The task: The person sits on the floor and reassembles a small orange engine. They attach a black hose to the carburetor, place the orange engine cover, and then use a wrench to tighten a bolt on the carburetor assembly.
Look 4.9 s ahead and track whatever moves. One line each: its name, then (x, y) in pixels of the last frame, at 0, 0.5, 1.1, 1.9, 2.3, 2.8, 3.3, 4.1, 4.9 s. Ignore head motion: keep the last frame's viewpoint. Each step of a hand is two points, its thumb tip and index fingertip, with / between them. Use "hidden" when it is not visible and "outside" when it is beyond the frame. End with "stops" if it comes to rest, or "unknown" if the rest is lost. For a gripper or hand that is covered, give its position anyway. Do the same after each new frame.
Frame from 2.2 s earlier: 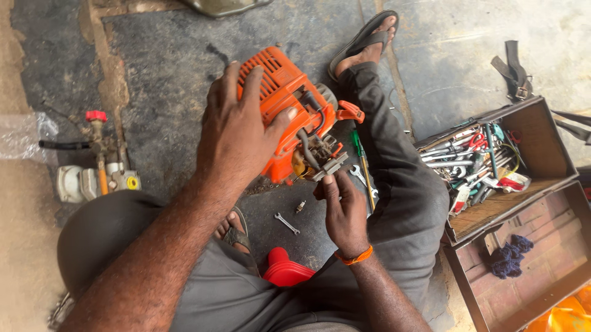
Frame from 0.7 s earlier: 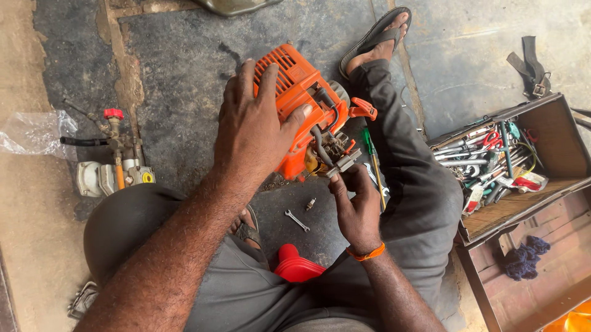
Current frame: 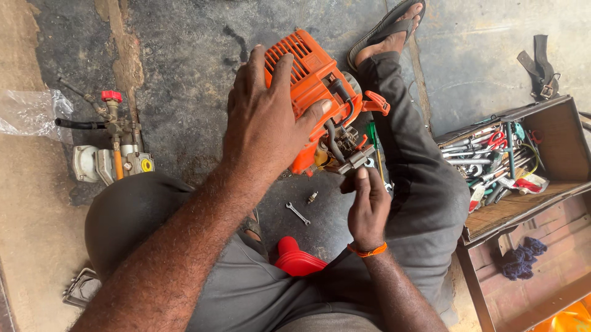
small silver open-ended wrench: (298, 213) hidden hidden hidden (353, 218) (391, 163) (391, 156) (381, 153) (350, 184)
left hand: (328, 108)/(281, 52) (347, 100)/(289, 41) (334, 86)/(283, 31) (331, 85)/(286, 38) (339, 96)/(297, 46) (331, 111)/(291, 59) (331, 115)/(294, 58) (327, 119)/(292, 59) (327, 122)/(293, 58)
right hand: (355, 168)/(344, 174) (297, 202)/(300, 197) (281, 207)/(282, 202) (282, 209)/(279, 203) (353, 217)/(344, 217) (395, 168)/(391, 154) (392, 157)/(387, 147) (377, 159)/(374, 148) (354, 186)/(339, 180)

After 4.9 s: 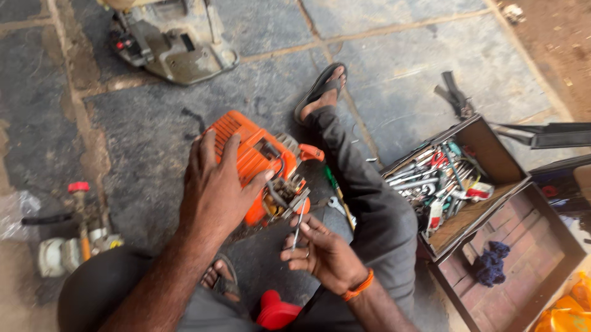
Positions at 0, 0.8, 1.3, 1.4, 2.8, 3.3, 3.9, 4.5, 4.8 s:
small silver open-ended wrench: (298, 226) (338, 193) (326, 185) (326, 183) (332, 198) (336, 192) (308, 210) (324, 212) (341, 193)
right hand: (308, 227)/(294, 224) (332, 205)/(317, 190) (332, 196)/(315, 183) (326, 192)/(315, 182) (337, 207)/(330, 195) (334, 205)/(316, 188) (311, 206)/(303, 212) (325, 218)/(317, 210) (341, 206)/(325, 189)

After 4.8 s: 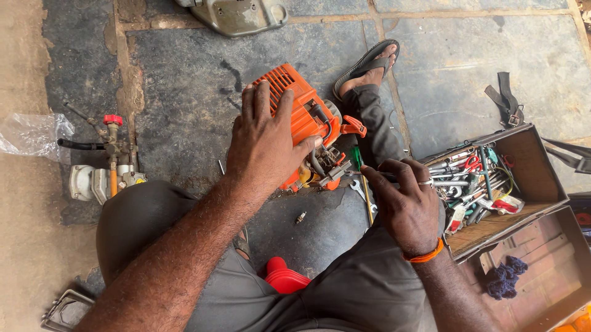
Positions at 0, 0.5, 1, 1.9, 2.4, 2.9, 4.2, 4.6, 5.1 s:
small silver open-ended wrench: (380, 173) (375, 172) (334, 194) (378, 173) (375, 173) (343, 189) (374, 173) (361, 166) (325, 200)
left hand: (317, 143)/(286, 87) (320, 142)/(287, 87) (319, 142)/(286, 87) (317, 144)/(285, 88) (318, 143)/(286, 87) (319, 143)/(286, 87) (335, 184)/(311, 98) (334, 189)/(311, 98) (333, 189)/(311, 100)
right hand: (377, 187)/(365, 167) (372, 189)/(356, 165) (342, 187)/(331, 192) (373, 185)/(362, 167) (371, 185)/(354, 164) (346, 180)/(338, 180) (372, 189)/(355, 164) (365, 176)/(365, 162) (337, 198)/(326, 204)

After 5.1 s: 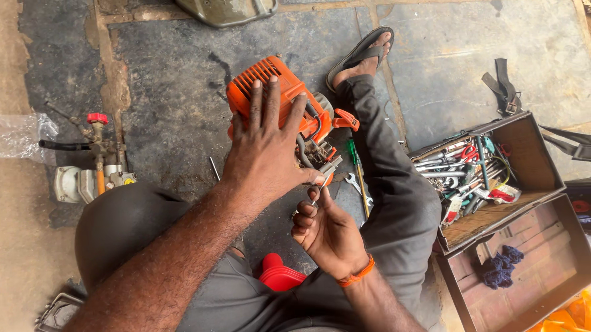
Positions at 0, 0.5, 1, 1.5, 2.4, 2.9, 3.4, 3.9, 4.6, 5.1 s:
small silver open-ended wrench: (317, 196) (357, 174) (353, 165) (350, 163) (336, 206) (340, 174) (347, 165) (348, 166) (315, 207) (351, 170)
right hand: (329, 194)/(318, 201) (364, 186)/(358, 173) (363, 178)/(350, 160) (358, 171)/(349, 159) (341, 214)/(341, 207) (343, 183)/(340, 173) (345, 171)/(343, 160) (343, 174)/(345, 163) (327, 196)/(315, 199) (348, 177)/(348, 167)

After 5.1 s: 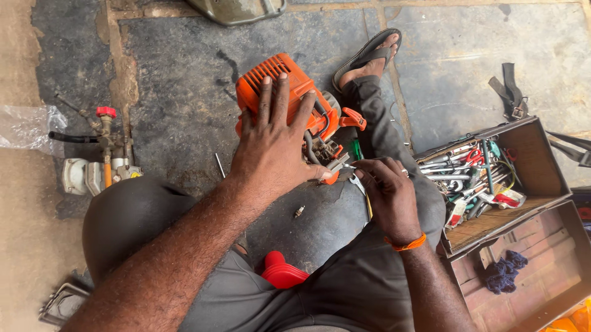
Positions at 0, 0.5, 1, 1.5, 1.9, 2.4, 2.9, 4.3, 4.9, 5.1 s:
small silver open-ended wrench: (357, 169) (344, 174) (320, 204) (355, 170) (349, 166) (320, 202) (352, 170) (359, 175) (349, 166) (344, 175)
right hand: (354, 175)/(355, 166) (345, 175)/(340, 173) (334, 192)/(320, 196) (357, 178)/(358, 168) (351, 171)/(352, 163) (333, 192)/(320, 201) (354, 177)/(354, 167) (356, 182)/(357, 173) (349, 172)/(350, 162) (343, 173)/(338, 174)

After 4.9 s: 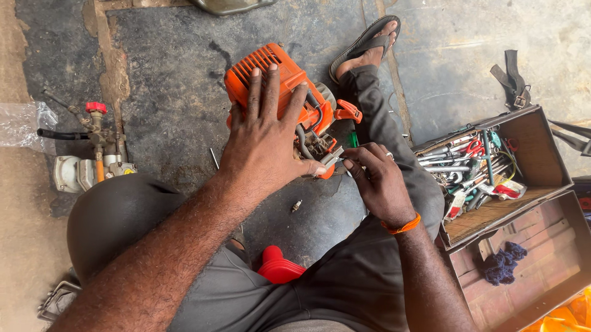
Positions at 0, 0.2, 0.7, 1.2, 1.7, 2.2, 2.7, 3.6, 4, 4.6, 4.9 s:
small silver open-ended wrench: (344, 160) (339, 169) (332, 181) (348, 159) (344, 157) (318, 196) (353, 159) (348, 154) (323, 183) (344, 179) (353, 161)
right hand: (344, 165)/(345, 155) (338, 166)/(333, 167) (334, 185)/(326, 184) (354, 166)/(351, 153) (350, 164)/(349, 153) (329, 185)/(317, 196) (358, 167)/(356, 155) (353, 161)/(353, 150) (332, 175)/(317, 185) (342, 189)/(336, 183) (361, 171)/(357, 155)

